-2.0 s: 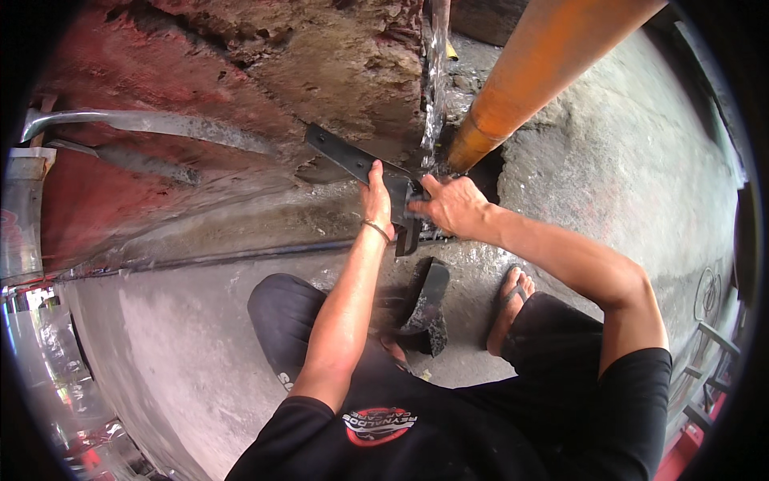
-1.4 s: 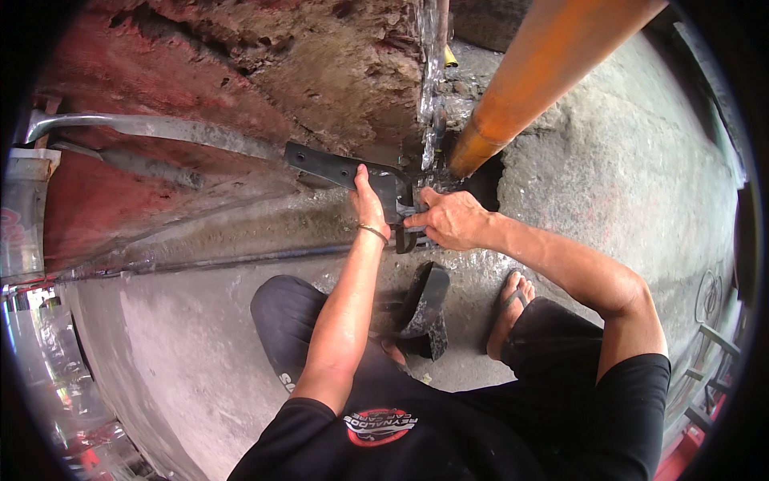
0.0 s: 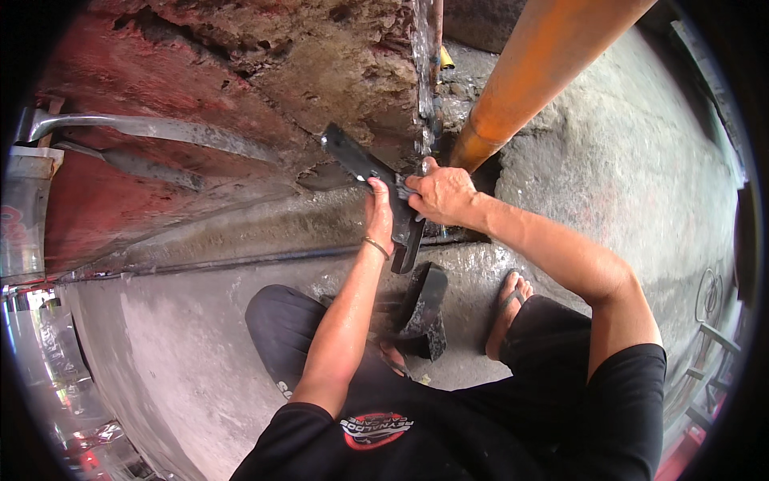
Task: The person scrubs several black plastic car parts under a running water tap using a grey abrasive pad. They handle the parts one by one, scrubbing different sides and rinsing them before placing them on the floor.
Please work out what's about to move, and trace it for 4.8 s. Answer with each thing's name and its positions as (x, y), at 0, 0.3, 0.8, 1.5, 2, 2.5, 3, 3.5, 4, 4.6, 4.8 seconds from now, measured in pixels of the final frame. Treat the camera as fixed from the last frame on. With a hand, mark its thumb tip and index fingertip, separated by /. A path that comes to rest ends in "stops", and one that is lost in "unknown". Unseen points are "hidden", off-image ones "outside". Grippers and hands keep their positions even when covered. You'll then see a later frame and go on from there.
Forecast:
short black plastic mud flap: (377, 173) (394, 170) (383, 185) (364, 170) (338, 153) (364, 137) (370, 141) (366, 150) (364, 148) (366, 150) (367, 155)
grey abrasive pad: (408, 189) (418, 182) (420, 197) (419, 189) (440, 198) (464, 186) (449, 187) (444, 146) (440, 173) (438, 190) (437, 146)
left hand: (368, 178)/(400, 178) (385, 172)/(425, 173) (364, 175)/(382, 188) (340, 165)/(351, 163) (332, 157)/(330, 127) (353, 148)/(365, 130) (357, 149)/(357, 140) (362, 152)/(364, 147) (348, 153)/(352, 148) (349, 156)/(349, 151) unknown
right hand: (416, 200)/(418, 188) (420, 185)/(421, 176) (424, 208)/(430, 200) (425, 197)/(415, 180) (434, 187)/(433, 188) (457, 184)/(457, 183) (445, 189)/(443, 180) (441, 152)/(452, 135) (437, 182)/(449, 161) (438, 198)/(447, 174) (432, 153)/(445, 135)

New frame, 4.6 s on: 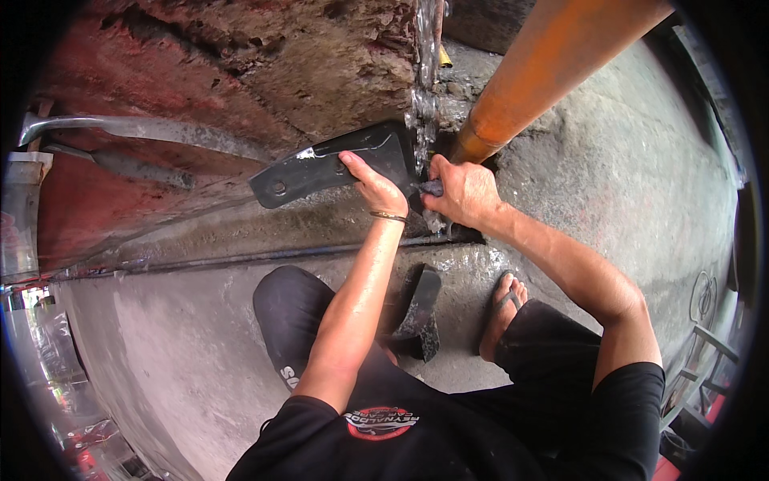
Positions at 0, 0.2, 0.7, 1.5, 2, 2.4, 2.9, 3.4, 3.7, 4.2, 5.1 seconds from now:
short black plastic mud flap: (357, 149) (358, 154) (361, 165) (430, 188) (406, 198) (406, 205) (410, 219) (413, 204) (412, 205) (407, 232) (362, 186)
grey abrasive pad: (430, 190) (430, 145) (417, 140) (448, 147) (440, 137) (403, 143) (409, 172) (430, 143) (428, 145) (401, 194) (426, 192)
right hand: (430, 198)/(440, 174) (425, 152)/(439, 134) (409, 147)/(424, 122) (433, 155)/(442, 137) (431, 141)/(437, 132) (404, 146)/(411, 137) (413, 171)/(416, 160) (441, 161)/(438, 151) (440, 155)/(444, 138) (407, 198)/(409, 191) (431, 176)/(426, 181)

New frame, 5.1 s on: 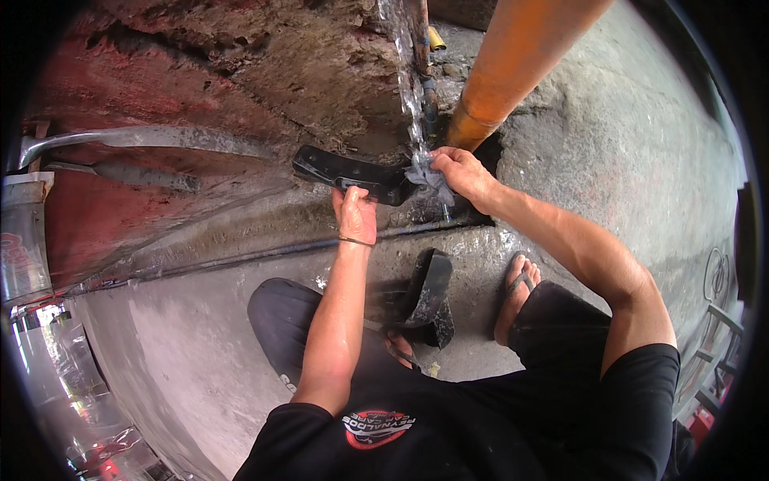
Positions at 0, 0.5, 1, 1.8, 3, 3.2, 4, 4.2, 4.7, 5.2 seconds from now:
short black plastic mud flap: (364, 176) (361, 165) (385, 161) (358, 157) (364, 154) (363, 156) (366, 166) (358, 157) (358, 155) (363, 146)
grey abrasive pad: (429, 177) (419, 191) (421, 194) (403, 146) (412, 160) (408, 161) (430, 132) (432, 117) (426, 125) (398, 159)
left hand: (360, 190)/(349, 174) (373, 180)/(346, 168) (394, 179)/(365, 155) (372, 173)/(343, 160) (379, 165)/(356, 153) (377, 167)/(355, 154) (371, 177)/(351, 162) (367, 172)/(344, 149) (360, 168)/(342, 140) (377, 164)/(339, 135)
right hand: (432, 161)/(428, 166) (422, 192)/(421, 183) (433, 212)/(430, 189) (413, 162)/(413, 148) (434, 180)/(423, 172) (430, 179)/(417, 168) (429, 145)/(425, 126) (426, 131)/(428, 119) (420, 138)/(425, 116) (412, 180)/(405, 162)

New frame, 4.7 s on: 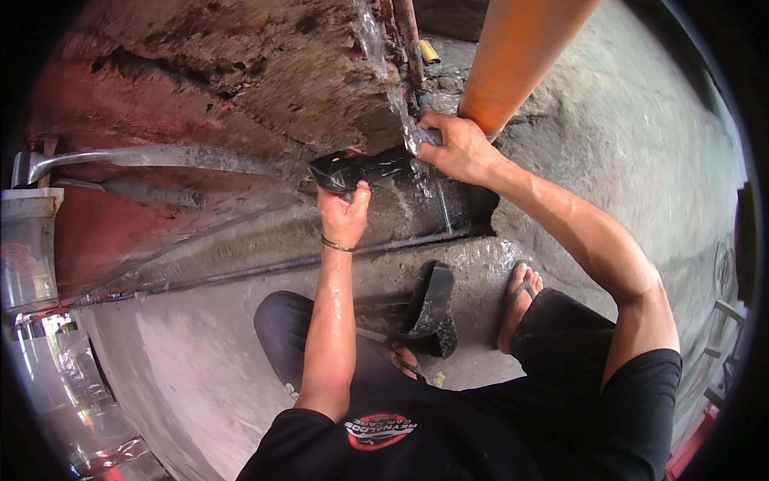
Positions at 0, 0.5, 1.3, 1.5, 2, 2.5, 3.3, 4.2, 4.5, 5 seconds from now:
short black plastic mud flap: (361, 170) (367, 161) (359, 171) (356, 167) (361, 174) (388, 202) (292, 247) (284, 303) stops
long curved black plastic mud flap: (433, 313) (433, 313) (433, 313) (433, 313) (433, 313) (433, 313) (433, 313) (419, 320) (403, 306) (378, 235)
grey abrasive pad: (427, 138) (400, 173) (411, 174) (407, 177) (416, 165) (424, 172) (430, 144) (436, 215) (437, 238) (458, 192)
left hand: (364, 182)/(345, 156) (380, 178)/(343, 150) (385, 184)/(351, 159) (385, 182)/(349, 156) (379, 180)/(353, 165) (365, 190)/(374, 191) (269, 233)/(269, 229) (384, 315)/(369, 338) (366, 304)/(338, 302) (392, 238)/(365, 212)
right hand: (421, 152)/(425, 129) (415, 193)/(407, 175) (425, 187)/(427, 182) (430, 192)/(425, 186) (430, 193)/(420, 177) (429, 187)/(424, 163) (408, 136)/(429, 151) (447, 289)/(430, 257) (445, 272)/(428, 246) (452, 228)/(441, 196)

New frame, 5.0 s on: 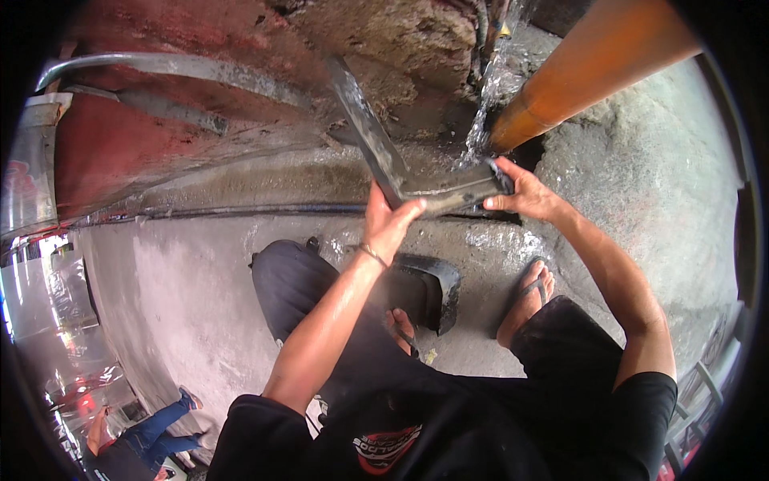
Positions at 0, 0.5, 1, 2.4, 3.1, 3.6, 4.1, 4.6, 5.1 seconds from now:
long curved black plastic mud flap: (408, 196) (430, 203) (415, 209) (425, 211) (432, 229) (441, 233) (451, 228) (439, 231) (427, 238)
grey abrasive pad: (497, 172) (511, 222) (487, 197) (473, 122) (438, 162) (455, 152) (490, 108) (463, 132) (468, 114)
left hand: (422, 202)/(397, 170) (429, 214)/(416, 182) (417, 169)/(416, 169) (412, 163)/(427, 176) (421, 172)/(433, 177) (436, 170)/(443, 163) (438, 163)/(451, 166) (432, 168)/(442, 165) (423, 172)/(432, 166)
right hand: (484, 207)/(479, 171) (498, 253)/(498, 221) (483, 217)/(486, 203) (473, 141)/(465, 134) (441, 168)/(450, 143) (458, 153)/(461, 128) (480, 119)/(483, 100) (463, 140)/(464, 120) (469, 115)/(473, 96)

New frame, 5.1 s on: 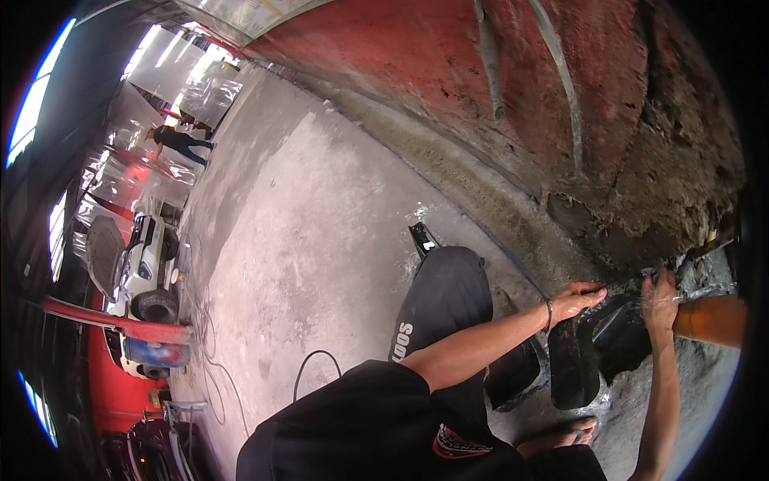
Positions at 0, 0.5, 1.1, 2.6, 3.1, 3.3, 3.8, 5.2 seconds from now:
long curved black plastic mud flap: (572, 340) (544, 342) (557, 324) (567, 342) (567, 336) (568, 346) (562, 331) (573, 348)
grey abrasive pad: (651, 278) (664, 283) (684, 290) (638, 285) (639, 290) (636, 280) (649, 280) (636, 291)
left hand: (604, 293)/(607, 293) (592, 323)/(593, 315) (597, 286)/(587, 288) (607, 301)/(605, 289) (601, 299)/(598, 289) (605, 302)/(602, 296) (594, 281)/(581, 283) (612, 272)/(606, 287)
right hand: (652, 280)/(664, 268) (640, 325)/(647, 312) (678, 282)/(691, 276) (627, 288)/(646, 274) (645, 276)/(642, 280) (631, 284)/(645, 274) (642, 283)/(652, 275) (618, 313)/(629, 298)

